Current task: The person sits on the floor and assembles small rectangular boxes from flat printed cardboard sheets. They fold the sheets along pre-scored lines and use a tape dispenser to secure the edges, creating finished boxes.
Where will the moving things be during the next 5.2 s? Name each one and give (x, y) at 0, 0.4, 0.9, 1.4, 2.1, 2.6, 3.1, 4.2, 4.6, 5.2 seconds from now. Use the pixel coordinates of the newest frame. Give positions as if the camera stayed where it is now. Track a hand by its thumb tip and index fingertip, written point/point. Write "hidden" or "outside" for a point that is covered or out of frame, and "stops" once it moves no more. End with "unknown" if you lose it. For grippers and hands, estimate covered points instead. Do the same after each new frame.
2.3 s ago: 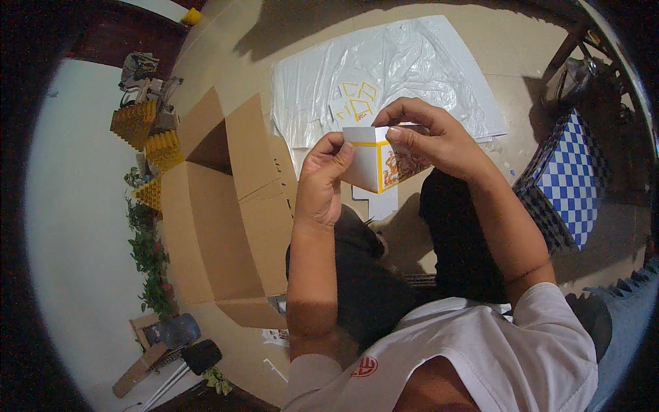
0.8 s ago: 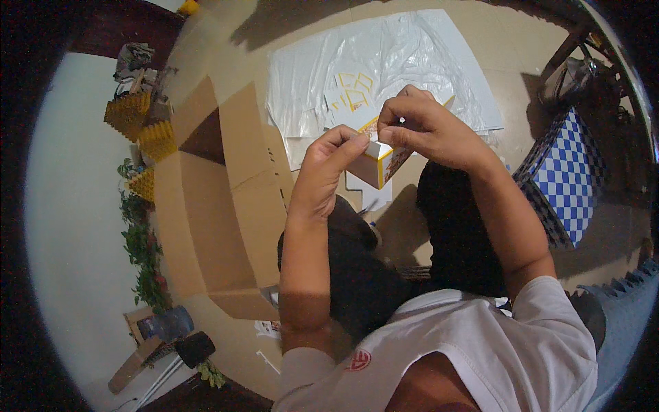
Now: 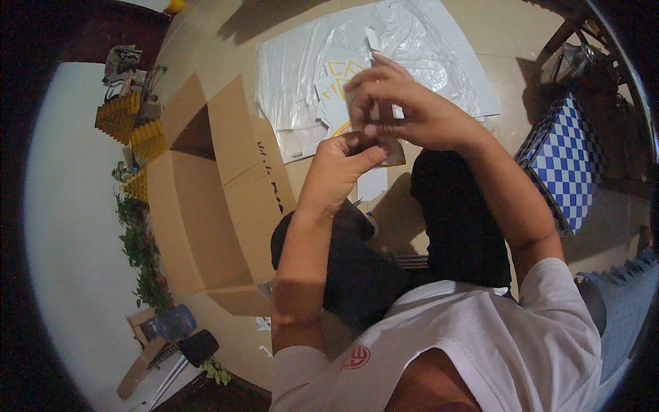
white printed cardboard box with yellow trim: (381, 129) (334, 74) (311, 83) (361, 107) (359, 132) (367, 142) (377, 174) (369, 170) (368, 161) (370, 160)
left hand: (385, 146)/(386, 141) (354, 110)/(357, 111) (316, 96)/(321, 84) (343, 120)/(343, 103) (344, 122)/(349, 103) (352, 119)/(356, 104) (380, 132)/(378, 109) (371, 121)/(373, 119) (360, 112)/(364, 110) (357, 109)/(360, 105)
right hand: (374, 128)/(360, 111) (370, 119)/(363, 79) (372, 138)/(357, 82) (365, 91)/(379, 38) (342, 94)/(345, 60) (363, 75)/(362, 60) (368, 91)/(363, 67) (381, 108)/(350, 98) (383, 104)/(347, 92) (367, 95)/(352, 92)

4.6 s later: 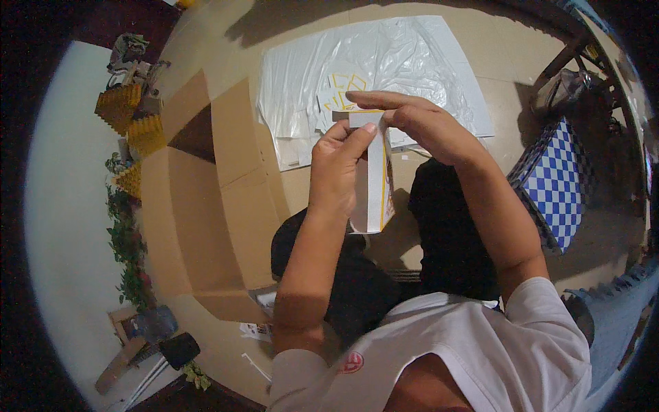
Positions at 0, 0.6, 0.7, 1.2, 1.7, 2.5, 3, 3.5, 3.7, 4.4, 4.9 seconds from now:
white printed cardboard box with yellow trim: (374, 173) (376, 171) (377, 174) (381, 167) (378, 168) (370, 166) (370, 161) (386, 123) (350, 152) (317, 110) (316, 107)
left hand: (371, 125)/(374, 123) (368, 122)/(370, 118) (369, 122)/(371, 117) (364, 124)/(365, 119) (355, 130)/(352, 126) (351, 129)/(347, 128) (351, 127)/(346, 126) (359, 107)/(357, 107) (336, 127)/(333, 123) (348, 113)/(346, 111) (354, 116)/(344, 109)
right hand: (394, 119)/(359, 105) (379, 109)/(363, 105) (378, 112)/(362, 107) (397, 88)/(380, 90) (470, 183)/(475, 178) (466, 182)/(467, 185) (467, 187)/(465, 189) (462, 197)/(464, 198) (446, 158)/(447, 157) (358, 104)/(357, 77) (359, 102)/(358, 86)

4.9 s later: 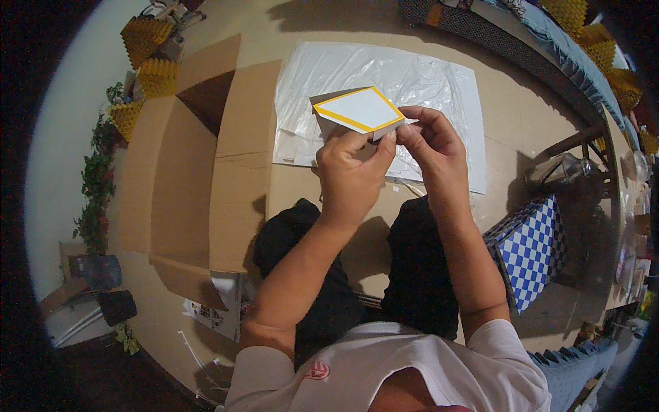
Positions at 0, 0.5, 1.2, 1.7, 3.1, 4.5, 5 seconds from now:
white printed cardboard box with yellow trim: (359, 116) (359, 120) (379, 172) (378, 175) (359, 126) (369, 148) (382, 153)
left hand: (390, 138)/(383, 128) (387, 141)/(381, 132) (379, 126)/(383, 118) (370, 121)/(377, 116) (391, 134)/(380, 117) (377, 148)/(375, 142) (386, 157)/(381, 150)
right hand: (401, 127)/(404, 113) (396, 129)/(398, 120) (398, 125)/(393, 125) (394, 137)/(389, 108) (409, 149)/(399, 125) (456, 216)/(457, 213) (445, 226)/(445, 226)

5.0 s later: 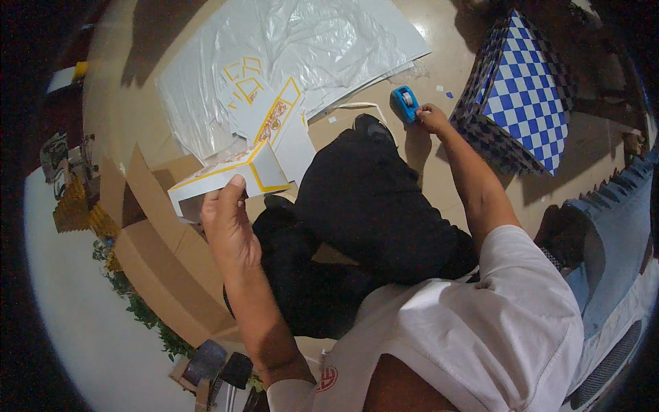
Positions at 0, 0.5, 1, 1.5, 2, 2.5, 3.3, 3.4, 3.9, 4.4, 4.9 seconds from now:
white printed cardboard box with yellow trim: (231, 177) (235, 179) (229, 181) (207, 196) (181, 215) (180, 227) (171, 226) (171, 227) (168, 240) (165, 240) (176, 262)
left hand: (233, 183)/(231, 169) (238, 178)/(238, 165) (236, 176)/(234, 174) (234, 178)/(233, 165) (222, 202)/(219, 183) (222, 227)/(228, 207) (220, 223)/(214, 204) (218, 225)/(215, 206) (198, 228)/(196, 212) (208, 223)/(200, 213) (215, 228)/(191, 226)
right hand: (411, 112)/(413, 112) (417, 118)/(415, 121) (415, 120)/(413, 124) (373, 110)/(373, 109) (225, 203)/(190, 176) (219, 237)/(183, 201) (215, 223)/(184, 184) (212, 224)/(181, 183) (201, 228)/(184, 172) (207, 224)/(197, 171) (209, 219)/(207, 173)

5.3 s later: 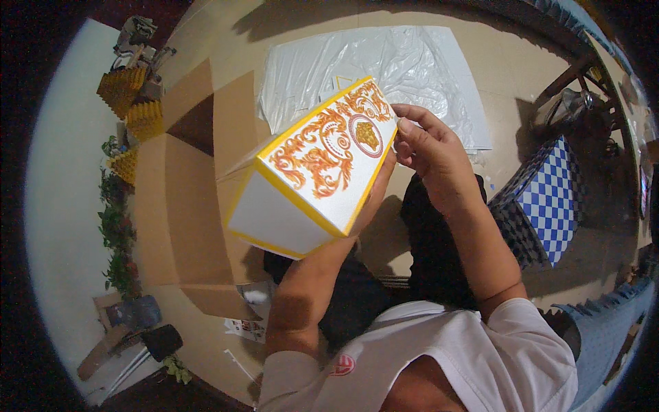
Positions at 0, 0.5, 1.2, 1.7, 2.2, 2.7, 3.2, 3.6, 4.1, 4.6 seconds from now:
white printed cardboard box with yellow trim: (314, 165) (311, 160) (325, 122) (336, 125) (338, 125) (348, 105) (347, 135) (358, 126) (353, 117) (375, 113)
left hand: (388, 146)/(381, 126) (386, 147)/(381, 128) (384, 135)/(379, 126) (393, 138)/(392, 129) (374, 131)/(385, 127) (291, 112)/(289, 105) (363, 132)/(328, 96) (380, 143)/(342, 98) (368, 140)/(340, 88) (387, 136)/(355, 92)
right hand: (401, 122)/(390, 113) (405, 123)/(385, 119) (392, 128)/(390, 107) (404, 128)/(383, 115) (396, 128)/(379, 118) (419, 110)/(384, 116) (405, 94)/(386, 76) (384, 118)/(380, 110) (387, 129)/(390, 124) (407, 111)/(409, 114)

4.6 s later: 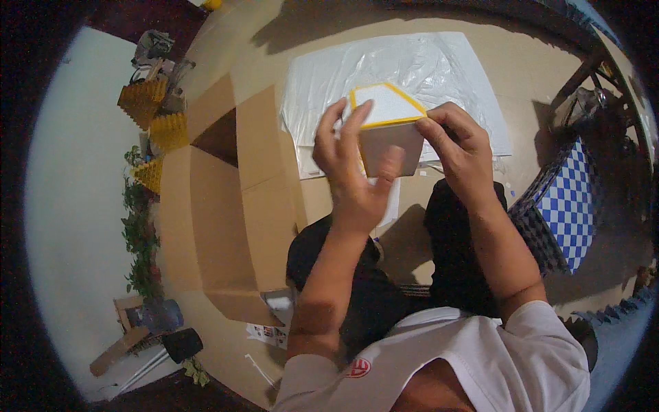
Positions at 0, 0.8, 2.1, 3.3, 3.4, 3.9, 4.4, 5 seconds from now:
white printed cardboard box with yellow trim: (389, 129) (399, 178) (406, 168) (400, 136) (392, 125) (416, 130) (413, 128) (400, 121)
left hand: (401, 151)/(369, 109) (391, 164)/(381, 141) (392, 162)/(376, 136) (360, 149)/(354, 141) (350, 144)/(345, 141) (375, 147)/(376, 152) (380, 153)/(378, 150) (375, 151)/(373, 152)
right hand: (420, 125)/(422, 128) (395, 150)/(400, 150) (402, 142)/(404, 143) (496, 128)/(496, 121) (495, 169)/(498, 164) (484, 199)/(487, 199) (482, 199)/(482, 202) (483, 204)/(480, 207)

